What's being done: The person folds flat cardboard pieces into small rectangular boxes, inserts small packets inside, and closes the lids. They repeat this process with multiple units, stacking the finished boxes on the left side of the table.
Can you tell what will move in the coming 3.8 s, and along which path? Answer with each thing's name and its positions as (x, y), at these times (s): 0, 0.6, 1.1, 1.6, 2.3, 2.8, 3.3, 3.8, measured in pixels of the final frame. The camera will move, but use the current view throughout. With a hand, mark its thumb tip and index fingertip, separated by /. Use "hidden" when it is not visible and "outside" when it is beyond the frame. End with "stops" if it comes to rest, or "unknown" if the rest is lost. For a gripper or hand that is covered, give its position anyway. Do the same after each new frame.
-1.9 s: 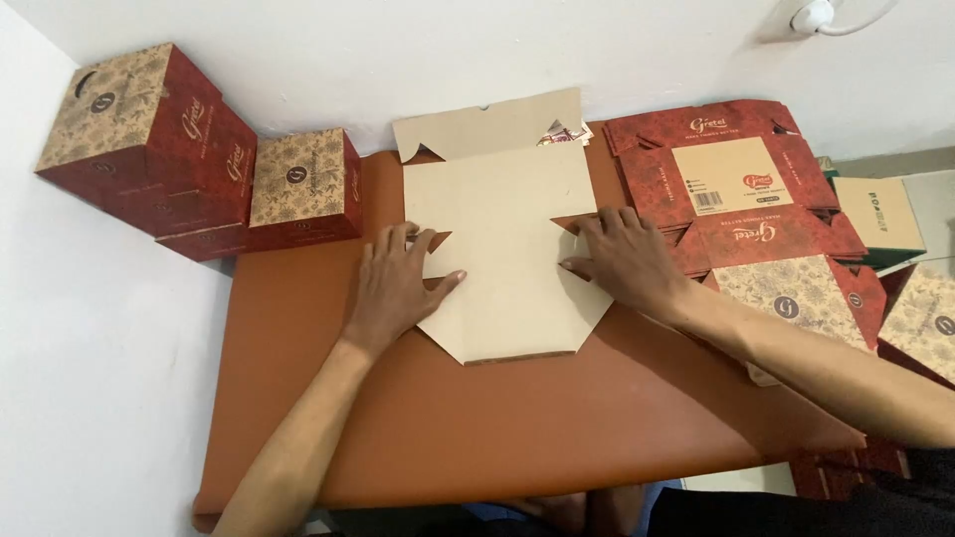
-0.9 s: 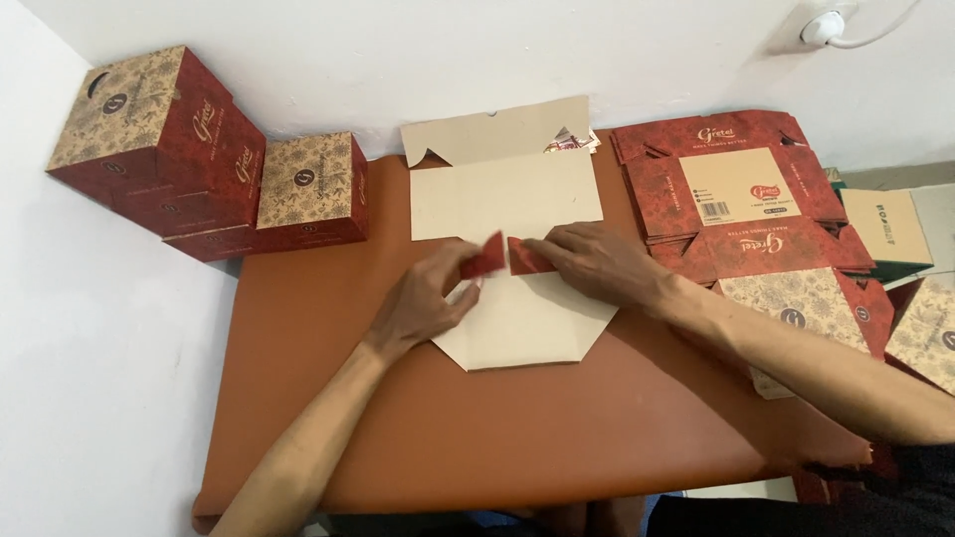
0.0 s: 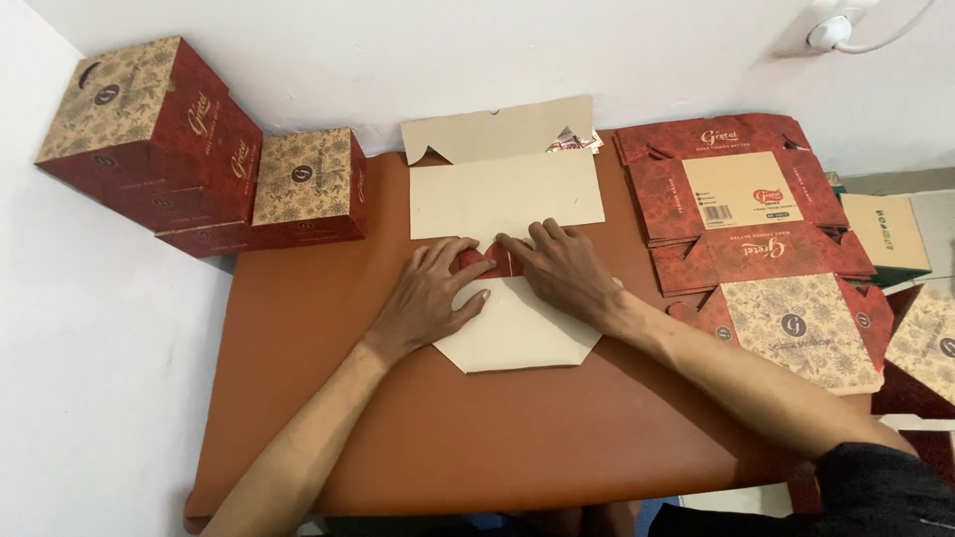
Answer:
red and tan cardboard box blank: (507, 242) (509, 241) (508, 235) (511, 235) (509, 227) (522, 227) (510, 223) (497, 242)
left hand: (485, 295)/(489, 271) (488, 297)/(498, 257) (496, 296)/(504, 249) (448, 277)/(452, 243) (492, 330)/(491, 319) (418, 288)/(385, 225) (447, 249)/(428, 210) (450, 269)/(434, 240)
right hand: (533, 258)/(504, 240) (531, 271)/(522, 252) (531, 273)/(517, 243) (570, 255)/(564, 242) (576, 367)/(539, 293) (576, 210)/(570, 198) (542, 179)/(565, 135) (504, 245)/(509, 201)

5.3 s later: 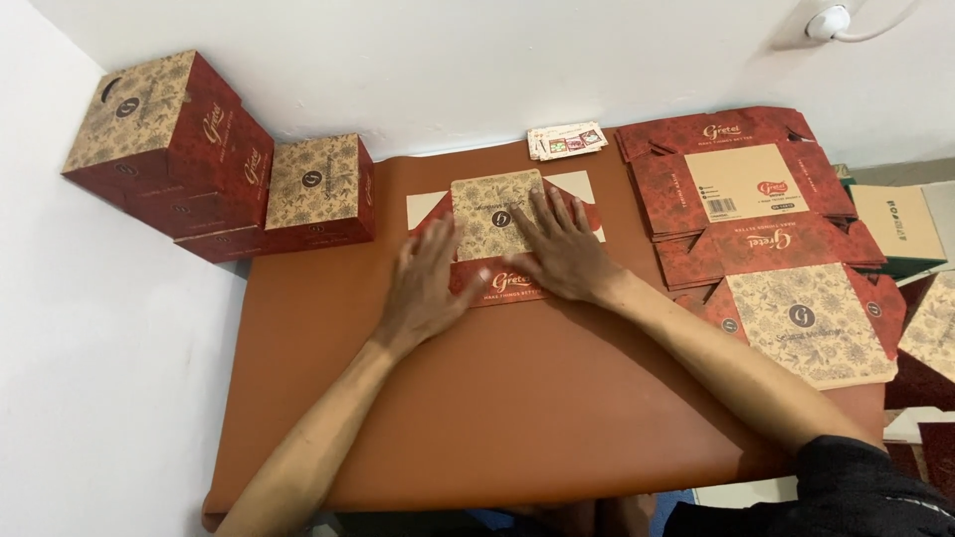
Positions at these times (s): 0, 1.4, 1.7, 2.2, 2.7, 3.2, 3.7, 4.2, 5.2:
red and tan cardboard box blank: (504, 239) (508, 258) (509, 258) (509, 258) (515, 270) (502, 283) (503, 274) (508, 264) (500, 263)
left hand: (492, 275)/(463, 221) (471, 278)/(480, 262) (492, 296)/(494, 258) (507, 310)/(513, 254) (500, 317)/(517, 268) (494, 294)/(485, 268) (497, 304)/(505, 258) (500, 310)/(508, 263) (519, 322)/(506, 265)
right hand: (500, 260)/(510, 208) (586, 317)/(540, 258) (539, 290)/(522, 256) (537, 290)/(527, 257) (558, 240)/(521, 218) (559, 286)/(573, 301) (549, 316)/(549, 312) (586, 295)/(598, 273) (557, 290)/(549, 299)

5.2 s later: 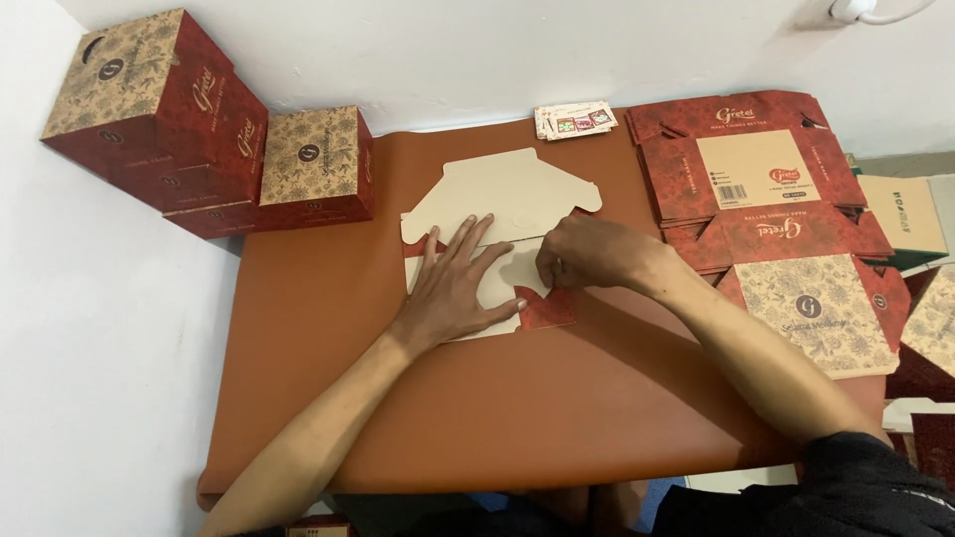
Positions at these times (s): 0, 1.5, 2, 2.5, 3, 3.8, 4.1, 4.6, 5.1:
red and tan cardboard box blank: (504, 246) (507, 242) (507, 241) (509, 241) (507, 243) (506, 235) (505, 224) (504, 217) (502, 214)
left hand: (523, 308)/(511, 248) (470, 310)/(471, 287) (455, 315)/(457, 310) (466, 342)/(462, 326) (471, 355)/(502, 264) (477, 345)/(467, 290) (471, 303)/(469, 276) (474, 261)/(491, 225) (502, 300)/(507, 245)
right hand: (561, 275)/(553, 284) (546, 317)/(502, 285) (544, 317)/(503, 297) (543, 321)/(504, 295) (522, 275)/(521, 287) (591, 324)/(540, 264) (550, 268)/(553, 269) (536, 245)/(531, 216) (496, 265)/(502, 218)

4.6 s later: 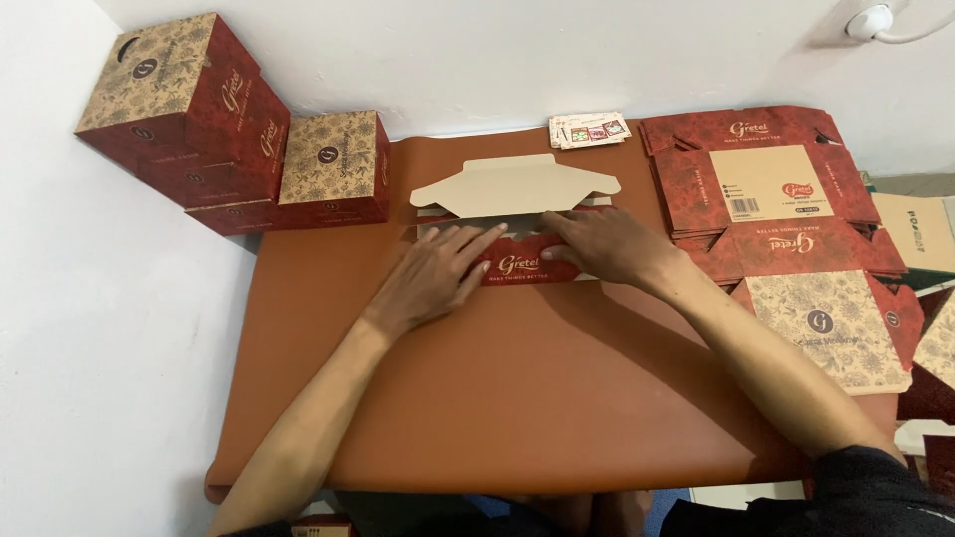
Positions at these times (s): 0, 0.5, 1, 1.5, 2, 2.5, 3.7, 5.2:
red and tan cardboard box blank: (516, 222) (514, 219) (513, 220) (514, 221) (521, 236) (523, 249) stops
left hand: (485, 264)/(503, 229) (511, 304)/(518, 250) (520, 314)/(524, 256) (520, 305)/(520, 251) (524, 309)/(522, 286) (535, 371)/(521, 307) (524, 355)/(528, 309) (527, 327)/(532, 292)
right hand: (546, 251)/(542, 223) (506, 269)/(514, 224) (506, 279)/(514, 224) (521, 253)/(523, 226) (566, 195)/(573, 192) (566, 199)/(576, 163) (579, 217)/(588, 195) (577, 270)/(556, 245)

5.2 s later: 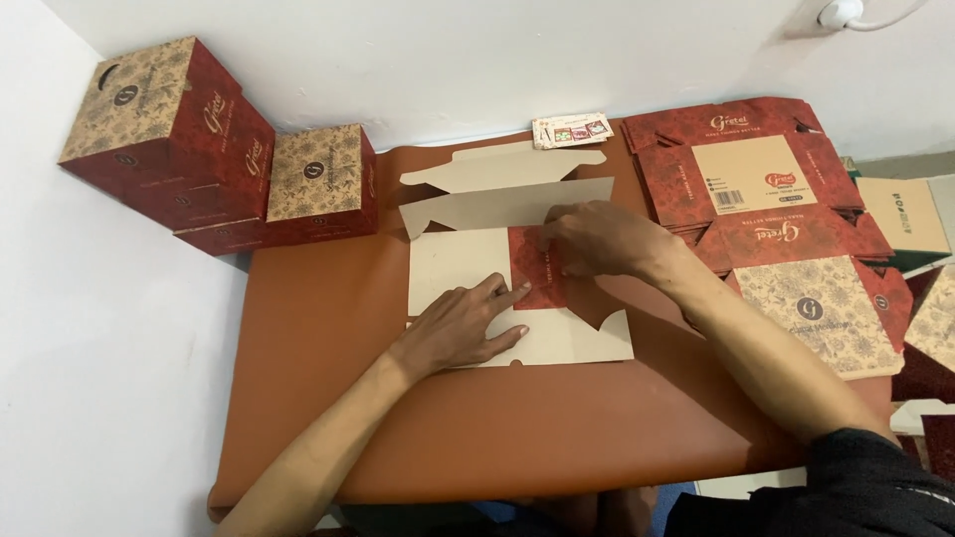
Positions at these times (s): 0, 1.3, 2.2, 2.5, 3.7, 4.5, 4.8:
left hand: (519, 331)/(523, 296) (425, 225)/(428, 221) (463, 252)/(461, 245) (457, 307)/(458, 297) (479, 332)/(473, 220) stops
right hand: (567, 271)/(545, 247) (536, 270)/(531, 247) (537, 268)/(515, 256) (537, 267)/(509, 256) (561, 262)/(539, 230) (575, 200)/(567, 167) (571, 190)/(560, 167)

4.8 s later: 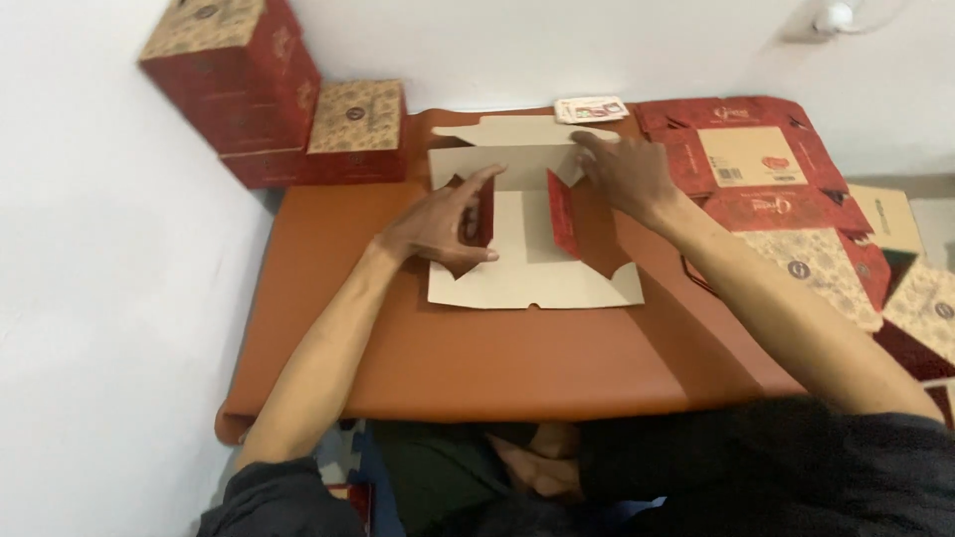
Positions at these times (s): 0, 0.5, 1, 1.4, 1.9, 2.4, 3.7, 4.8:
red and tan cardboard box blank: (528, 213) (528, 228) (520, 236) (524, 234) (565, 206) (581, 217) (578, 183) (583, 175)
left hand: (492, 264)/(501, 168) (484, 223)/(480, 186) (457, 230)/(470, 206) (454, 233)/(454, 227) (480, 194)/(498, 153) (510, 215)/(502, 159) (494, 285)/(520, 239) (525, 225)/(541, 196)
right hand: (585, 158)/(577, 138) (569, 160)/(580, 155) (595, 168)/(596, 167) (585, 194)/(589, 167) (666, 189)/(676, 205) (673, 202)/(683, 214) (593, 205)/(588, 207) (570, 222)/(556, 215)

